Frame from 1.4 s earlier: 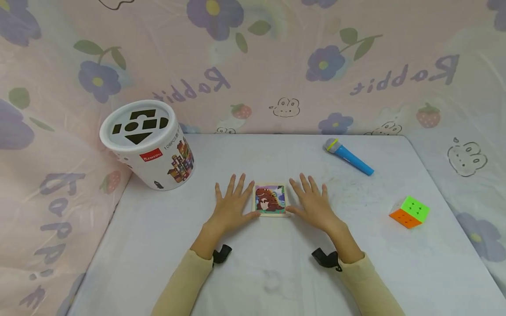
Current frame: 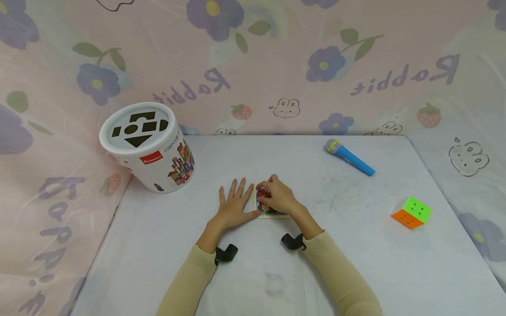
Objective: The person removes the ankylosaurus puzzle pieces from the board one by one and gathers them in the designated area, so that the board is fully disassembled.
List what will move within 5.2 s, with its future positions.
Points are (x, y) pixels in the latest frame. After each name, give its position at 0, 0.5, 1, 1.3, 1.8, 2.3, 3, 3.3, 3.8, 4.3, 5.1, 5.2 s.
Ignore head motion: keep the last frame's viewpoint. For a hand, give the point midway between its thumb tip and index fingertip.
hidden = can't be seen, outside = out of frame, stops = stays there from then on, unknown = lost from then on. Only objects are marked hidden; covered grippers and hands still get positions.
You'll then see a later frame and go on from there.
pink and dark red corner puzzle piece: hidden (261, 193) (261, 191) (261, 190) (261, 188) (261, 188) (270, 188) (296, 188) (306, 190) stops
right hand: (259, 195) (260, 195) (263, 194) (262, 193) (260, 192) (259, 192) (273, 187) (295, 189) (305, 191) (284, 191) (266, 194) (266, 194)

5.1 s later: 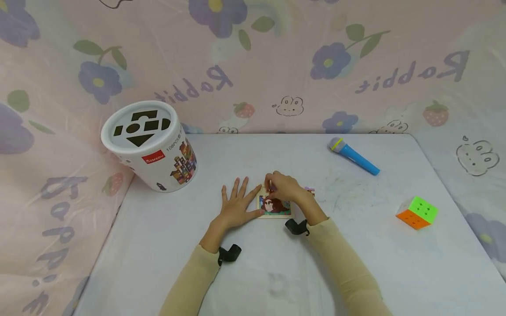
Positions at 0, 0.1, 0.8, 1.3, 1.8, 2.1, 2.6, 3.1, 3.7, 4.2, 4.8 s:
lilac, yellow and red edge puzzle piece: (270, 188) (270, 187) (274, 186) (314, 182) (327, 193) (327, 192) (329, 192) stops
left hand: (264, 199) (264, 199) (266, 199) (266, 200) (269, 208) (268, 209) (268, 211) (268, 211) (268, 212) (268, 211) (265, 204)
right hand: (269, 194) (269, 194) (271, 190) (310, 186) (327, 191) (328, 191) (310, 188) (284, 195) stops

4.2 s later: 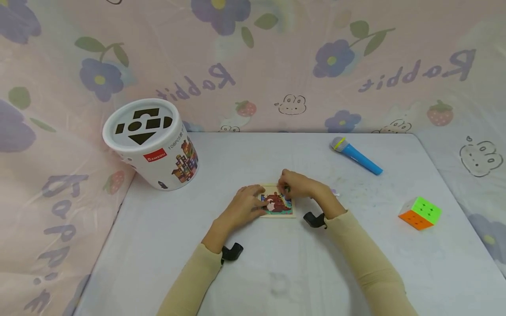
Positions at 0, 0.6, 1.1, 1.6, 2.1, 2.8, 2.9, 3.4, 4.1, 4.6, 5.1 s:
white and green corner puzzle piece: (285, 191) (285, 191) (285, 191) (285, 191) (295, 186) (349, 196) stops
blue, white and red edge puzzle piece: (267, 201) (267, 201) (267, 201) (267, 201) (267, 201) (267, 201) (267, 201) (267, 201) (267, 200) (266, 199) (280, 193)
right hand: (287, 196) (284, 194) (284, 194) (287, 195) (298, 184) (355, 191) (355, 192) (341, 189) (267, 202) (269, 203) (285, 194)

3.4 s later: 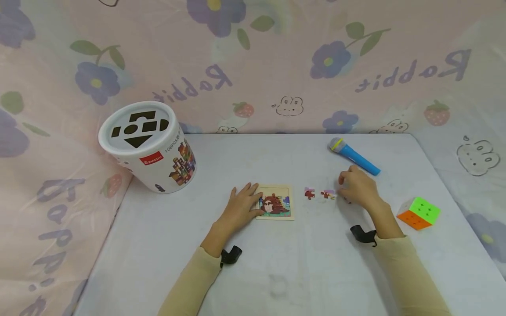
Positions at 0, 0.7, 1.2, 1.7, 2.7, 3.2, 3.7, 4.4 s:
blue, white and red edge puzzle piece: (266, 203) (265, 201) (264, 201) (278, 195) (312, 211) hidden hidden (313, 213)
dark red four-tab puzzle piece: (275, 202) (275, 202) (275, 202) (275, 202) (275, 202) (275, 202) (275, 198) (314, 195)
right hand: (339, 189) (265, 204) (267, 204) (283, 196) (317, 211) (276, 199) (274, 201) (316, 197)

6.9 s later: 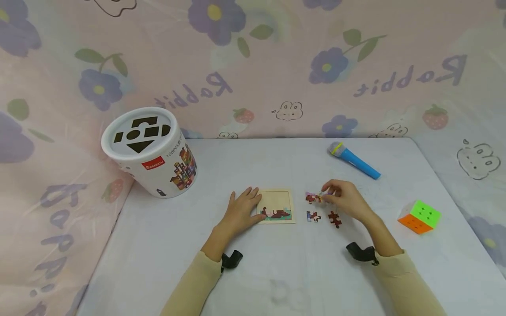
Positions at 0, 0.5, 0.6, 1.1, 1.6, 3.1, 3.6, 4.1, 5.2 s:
purple, yellow and red edge puzzle piece: (321, 195) (351, 218) (350, 218) (350, 219) hidden (353, 220) stops
green corner puzzle piece with red tab: (265, 214) (265, 214) (265, 214) (265, 214) (265, 214) (264, 214) (263, 214) (264, 211) (300, 216)
right hand: (324, 197) (355, 217) (354, 217) (354, 219) (324, 203) (263, 216) (263, 213) (264, 216) (300, 217)

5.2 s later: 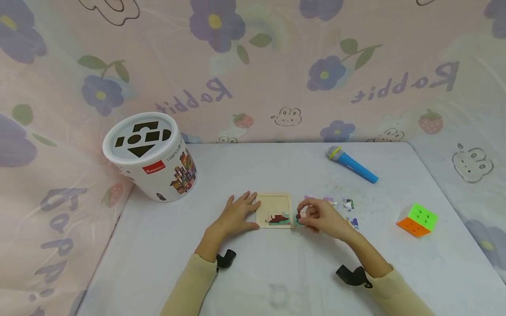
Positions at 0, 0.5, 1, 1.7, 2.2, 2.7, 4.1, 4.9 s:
green corner puzzle piece with red tab: (299, 219) (314, 240) stops
red, cream and green edge puzzle piece: (274, 219) (274, 219) (274, 219) (275, 217) (276, 216) (297, 205) (339, 243) hidden
right hand: (299, 220) (317, 239) (310, 235) (274, 221) (273, 220) (293, 202) (343, 241) (286, 220)

